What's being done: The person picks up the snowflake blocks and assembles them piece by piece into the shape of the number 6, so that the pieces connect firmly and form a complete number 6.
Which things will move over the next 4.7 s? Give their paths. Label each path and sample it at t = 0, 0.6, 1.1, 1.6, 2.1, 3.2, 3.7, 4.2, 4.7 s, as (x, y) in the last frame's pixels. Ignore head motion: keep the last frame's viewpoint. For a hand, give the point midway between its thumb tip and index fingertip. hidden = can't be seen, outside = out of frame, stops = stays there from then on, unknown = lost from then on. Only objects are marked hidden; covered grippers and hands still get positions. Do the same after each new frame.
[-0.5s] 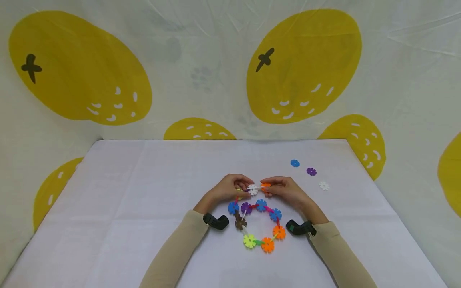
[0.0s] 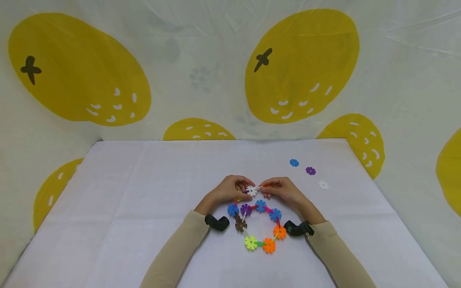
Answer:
purple snowflake block: (310, 170) (310, 170) (310, 170) (310, 170) (310, 170) (309, 169) (309, 170) (305, 171) (289, 174)
right hand: (267, 188) (268, 186) (268, 187) (266, 189) (274, 181) (313, 170) (316, 170) (315, 169) (297, 173)

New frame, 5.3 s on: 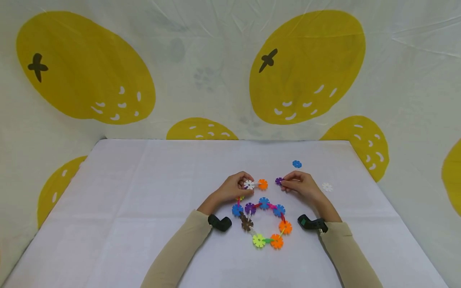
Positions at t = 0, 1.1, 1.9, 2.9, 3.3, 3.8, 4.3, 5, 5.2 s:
purple snowflake block: (279, 182) (271, 186) (270, 186) (267, 186) stops
right hand: (288, 182) (279, 187) (279, 189) (276, 189) (275, 191) stops

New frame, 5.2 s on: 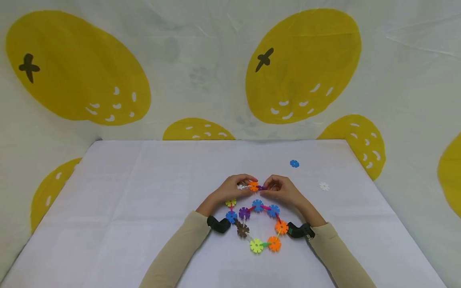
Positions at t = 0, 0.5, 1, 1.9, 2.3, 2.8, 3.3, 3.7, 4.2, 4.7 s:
blue snowflake block: (295, 163) (295, 163) (295, 163) (293, 165) (292, 170) (282, 177) (271, 186) (267, 187) stops
right hand: (269, 192) (282, 180) (297, 169) (299, 165) (300, 168) (290, 173) (278, 181) (274, 183) stops

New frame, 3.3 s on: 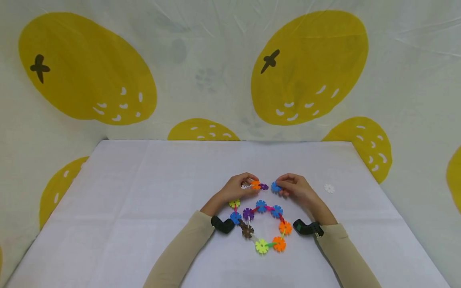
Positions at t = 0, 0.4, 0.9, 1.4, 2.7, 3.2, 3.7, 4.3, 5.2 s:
right hand: (282, 183) (279, 185) (280, 185) (279, 186) (274, 186) (275, 185) (291, 180) (317, 179) (334, 189)

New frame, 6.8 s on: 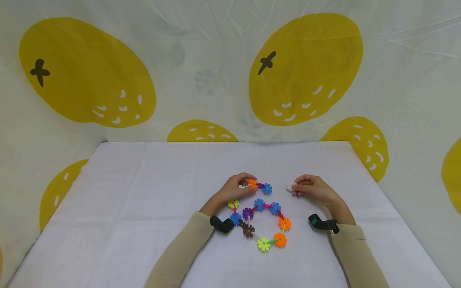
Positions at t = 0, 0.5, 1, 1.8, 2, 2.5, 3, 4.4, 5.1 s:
white snowflake block: (290, 188) (276, 191) (276, 189) stops
left hand: (260, 186) (260, 185) (261, 186) (261, 186) (261, 186) (261, 187) (261, 187) (249, 175) (249, 198)
right hand: (299, 187) (285, 192) (282, 193) stops

